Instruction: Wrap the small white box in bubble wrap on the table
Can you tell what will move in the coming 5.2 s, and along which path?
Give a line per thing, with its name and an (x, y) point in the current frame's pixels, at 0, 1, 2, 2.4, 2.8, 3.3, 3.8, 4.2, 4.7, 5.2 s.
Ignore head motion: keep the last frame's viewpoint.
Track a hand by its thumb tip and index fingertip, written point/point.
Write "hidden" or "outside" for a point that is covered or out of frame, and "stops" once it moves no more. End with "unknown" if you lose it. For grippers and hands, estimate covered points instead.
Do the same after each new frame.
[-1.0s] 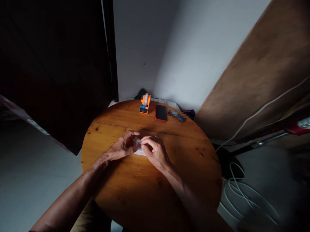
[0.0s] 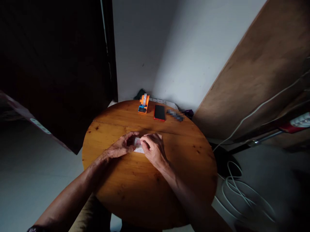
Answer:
sheet of bubble wrap: (139, 146) (140, 146) (140, 146) (141, 146) (143, 146) (141, 142) (142, 146) (141, 148) (143, 144) (144, 142)
left hand: (136, 149)/(140, 135) (137, 148)/(139, 134) (138, 151)/(140, 133) (139, 153)/(140, 134) (140, 156)/(143, 135) (141, 150)/(140, 131) (139, 144)/(141, 136) (139, 146)/(141, 138) (133, 136)/(135, 131) (138, 143)/(136, 137)
right hand: (142, 141)/(140, 143) (151, 138)/(148, 132) (146, 140)/(144, 143) (151, 136)/(149, 138) (158, 130)/(156, 131) (147, 140)/(147, 132) (152, 133)/(152, 131) (147, 139)/(149, 141) (154, 133)/(155, 138) (152, 134)/(152, 137)

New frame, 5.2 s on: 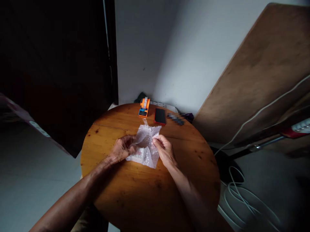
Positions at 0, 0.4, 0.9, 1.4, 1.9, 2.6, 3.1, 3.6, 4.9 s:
sheet of bubble wrap: (145, 146) (144, 142) (143, 141) (142, 141) (144, 140) (142, 152) (141, 149) (140, 150) (139, 152)
small white box with red logo: (139, 154) (140, 151) (140, 149) (140, 149) (140, 149) (140, 149) (138, 148) (182, 137) (180, 143)
left hand: (139, 147)/(136, 141) (128, 139)/(127, 137) (128, 139)/(128, 133) (132, 130)/(135, 130) (134, 150)/(144, 135) (128, 162)/(134, 159) (138, 160)/(137, 133) (141, 162)/(139, 137) (141, 141)/(141, 130)
right hand: (153, 138)/(153, 141) (159, 136)/(161, 134) (159, 136)/(160, 134) (156, 138)/(154, 137) (156, 139)/(153, 135) (157, 141)/(154, 136) (142, 156)/(138, 138) (181, 141)/(182, 133) (150, 146)/(150, 138)

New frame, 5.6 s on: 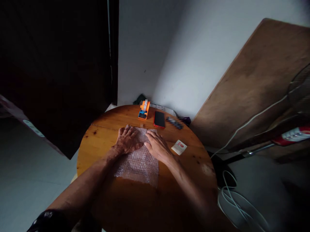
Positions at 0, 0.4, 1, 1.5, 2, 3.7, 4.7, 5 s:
sheet of bubble wrap: (139, 155) (138, 156) (137, 153) (137, 148) (139, 142) hidden (138, 146) (137, 145)
small white box with red logo: (179, 148) (179, 148) (179, 148) (179, 148) (179, 148) (179, 148) (144, 135) (142, 143)
left hand: (141, 144)/(138, 132) (139, 142)/(133, 130) (134, 139)/(132, 130) (135, 139)/(132, 129) (138, 147)/(142, 134) unknown
right hand: (146, 142)/(145, 135) (148, 138)/(150, 131) (150, 137)/(151, 130) (144, 143)/(142, 138) (144, 145)/(143, 138) (178, 152)/(177, 139) (143, 134)/(141, 133) (142, 143)/(141, 132)

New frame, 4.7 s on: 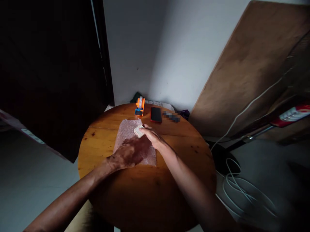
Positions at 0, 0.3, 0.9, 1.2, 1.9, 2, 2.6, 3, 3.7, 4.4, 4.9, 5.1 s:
sheet of bubble wrap: (136, 142) (135, 142) (134, 141) (135, 142) (134, 142) (134, 142) (133, 142) (137, 140) (137, 135) (138, 134) (137, 135) (138, 137)
small white box with red logo: (139, 131) (139, 139) (137, 141) stops
left hand: (142, 157)/(145, 144) (136, 152)/(135, 139) (133, 158)/(130, 135) (133, 160)/(130, 136) (132, 162)/(130, 136) (132, 162)/(130, 136) (131, 161)/(129, 136) (129, 149)/(130, 136) (129, 161)/(131, 149) (134, 150)/(133, 153) (133, 152)/(133, 154) (133, 154)/(132, 155)
right hand: (139, 130)/(137, 130) (139, 139)/(138, 129) (141, 146)/(135, 138) (140, 147)/(136, 139) (141, 146)/(135, 134) (140, 146)/(135, 133) (142, 146)/(136, 135) (147, 156)/(145, 149) (147, 145)/(152, 151) (144, 147)/(146, 150) (140, 144)/(137, 136) (139, 147)/(135, 138)

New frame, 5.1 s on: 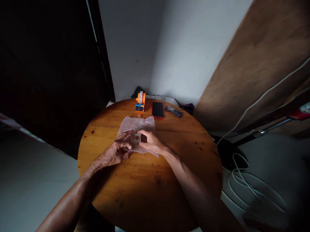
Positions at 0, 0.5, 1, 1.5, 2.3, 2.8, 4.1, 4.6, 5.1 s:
sheet of bubble wrap: (138, 134) (139, 134) (140, 134) (140, 139) (134, 138) (134, 139) (140, 137) (143, 137) (145, 139)
left hand: (133, 152)/(132, 153) (134, 143)/(132, 145) (138, 137)/(132, 137) (140, 143)/(133, 142) (123, 142)/(127, 134) (119, 147)/(115, 144) (131, 140)/(128, 141) (137, 146)/(138, 146) (137, 147)/(140, 142)
right hand: (139, 144)/(135, 135) (146, 134)/(141, 129) (145, 139)/(148, 140) (151, 146)/(154, 146) (138, 149)/(134, 146) (138, 149)/(133, 146) (136, 150)/(135, 146) (142, 148)/(136, 140) (154, 137)/(158, 142)

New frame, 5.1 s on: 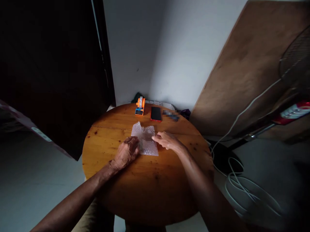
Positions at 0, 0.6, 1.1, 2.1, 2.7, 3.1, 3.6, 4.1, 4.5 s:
sheet of bubble wrap: (145, 139) (144, 140) (141, 138) (138, 139) (139, 140) (139, 140) (138, 140) (138, 141) (137, 148)
left hand: (138, 146)/(140, 142) (137, 148)/(141, 142) (138, 147)/(142, 144) (138, 146)/(139, 137) (137, 148)/(142, 139) (137, 147)/(142, 142) (137, 147)/(141, 143) (135, 145)/(131, 137) (137, 149)/(135, 143)
right hand: (153, 138)/(157, 142) (149, 145)/(156, 136) (142, 142)/(146, 132) (142, 149)/(137, 131) (145, 141)/(138, 131) (142, 132)/(145, 127) (139, 129)/(139, 129) (139, 136)/(141, 138) (143, 148)/(139, 150)

